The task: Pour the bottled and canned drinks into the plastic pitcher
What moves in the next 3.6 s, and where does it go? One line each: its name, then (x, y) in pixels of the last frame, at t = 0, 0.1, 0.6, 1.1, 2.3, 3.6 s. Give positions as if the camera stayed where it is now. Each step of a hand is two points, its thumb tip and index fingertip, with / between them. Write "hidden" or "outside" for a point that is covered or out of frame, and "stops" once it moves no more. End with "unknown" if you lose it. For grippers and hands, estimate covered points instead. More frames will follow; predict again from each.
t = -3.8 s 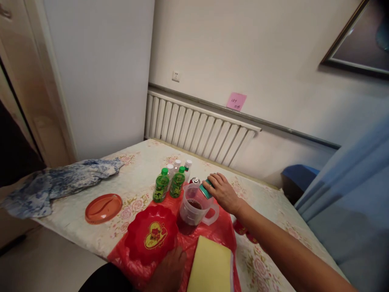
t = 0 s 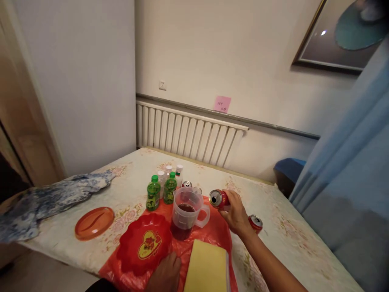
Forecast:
red drink can: (219, 199) (213, 195) (203, 195) (200, 195) stops
right hand: (224, 207)/(222, 192) (219, 204)/(215, 188) (209, 193)/(202, 185) (205, 192)/(197, 187) stops

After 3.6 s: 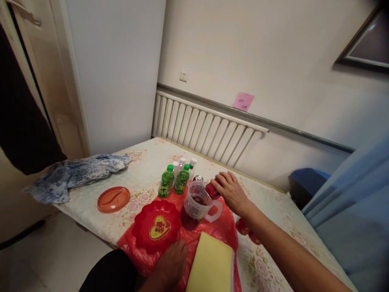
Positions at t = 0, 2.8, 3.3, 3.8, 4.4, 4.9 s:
red drink can: (255, 238) (255, 238) (256, 228) (255, 241) (254, 242) (252, 241)
right hand: (220, 187)/(211, 181) (266, 244)/(269, 243) (256, 227)/(265, 226) (263, 246)/(264, 233) (255, 241)/(266, 239) (251, 240)/(263, 238)

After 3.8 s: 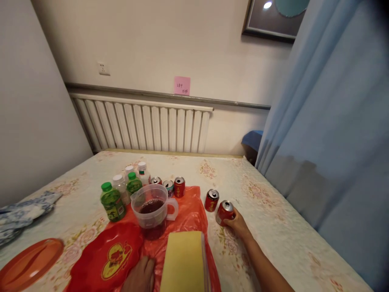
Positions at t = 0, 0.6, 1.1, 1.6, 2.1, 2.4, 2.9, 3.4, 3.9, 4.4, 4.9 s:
red drink can: (225, 213) (225, 214) (223, 214) (207, 210) (179, 190) (174, 188) (169, 190) (167, 191) stops
left hand: (147, 270)/(156, 265) (147, 270)/(155, 266) (148, 271)/(155, 265) (147, 273)/(155, 270) (148, 278)/(156, 271) stops
right hand: (225, 218)/(224, 206) (219, 218)/(228, 209) (216, 218)/(226, 209) (202, 219)/(207, 203) (182, 198)/(172, 185) (177, 190)/(165, 182) (171, 187)/(159, 185) (165, 187)/(157, 186) stops

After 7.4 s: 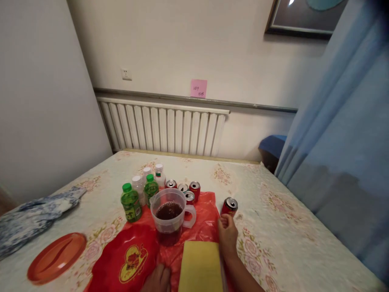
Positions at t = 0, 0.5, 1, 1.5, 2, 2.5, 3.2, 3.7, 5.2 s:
red can with black top band: (229, 208) (228, 209) (226, 211) (204, 192) (185, 194) (185, 194) (184, 195) (183, 194) (181, 196)
right hand: (220, 220)/(221, 216) (230, 215)/(231, 200) (225, 217)/(227, 205) (205, 202)/(203, 187) (188, 195)/(180, 186) (186, 194)/(177, 188) stops

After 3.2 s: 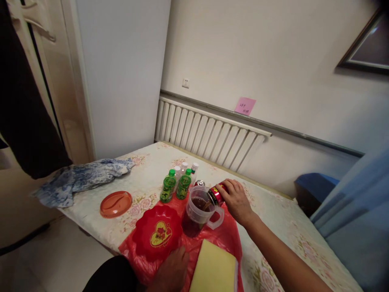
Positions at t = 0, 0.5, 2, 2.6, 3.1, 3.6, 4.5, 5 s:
red can with black top band: (218, 195) (217, 194) (216, 194) (217, 194) (235, 199) (229, 208) stops
stack of folded yellow cloths: (215, 269) (215, 269) (215, 269) (215, 269) (215, 269) (215, 269) (215, 269) (213, 283)
left hand: (180, 265)/(188, 258) (181, 265)/(187, 261) (180, 264)/(188, 261) (180, 265)/(188, 261) (181, 263)/(187, 263) (179, 264)/(186, 263) (181, 259)/(186, 259) (199, 268)/(200, 273)
right hand: (223, 194)/(216, 186) (222, 193)/(215, 186) (221, 194)/(214, 186) (224, 197)/(219, 185) (232, 204)/(235, 195) (224, 214)/(228, 206) outside outside

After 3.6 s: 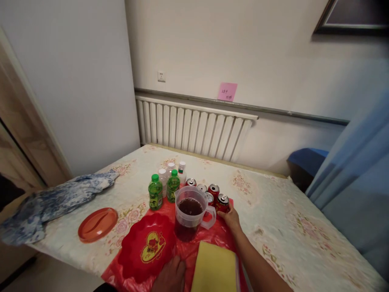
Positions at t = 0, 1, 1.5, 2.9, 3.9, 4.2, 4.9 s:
stack of folded yellow cloths: (215, 269) (215, 269) (214, 289) (217, 288) (220, 291) outside outside
left hand: (176, 275)/(184, 271) (177, 271)/(184, 269) (195, 279)/(198, 284) (210, 253)/(212, 266) (211, 255)/(214, 268) (211, 255)/(213, 267) (210, 257)/(215, 270)
right hand: (219, 211)/(222, 201) outside outside unknown

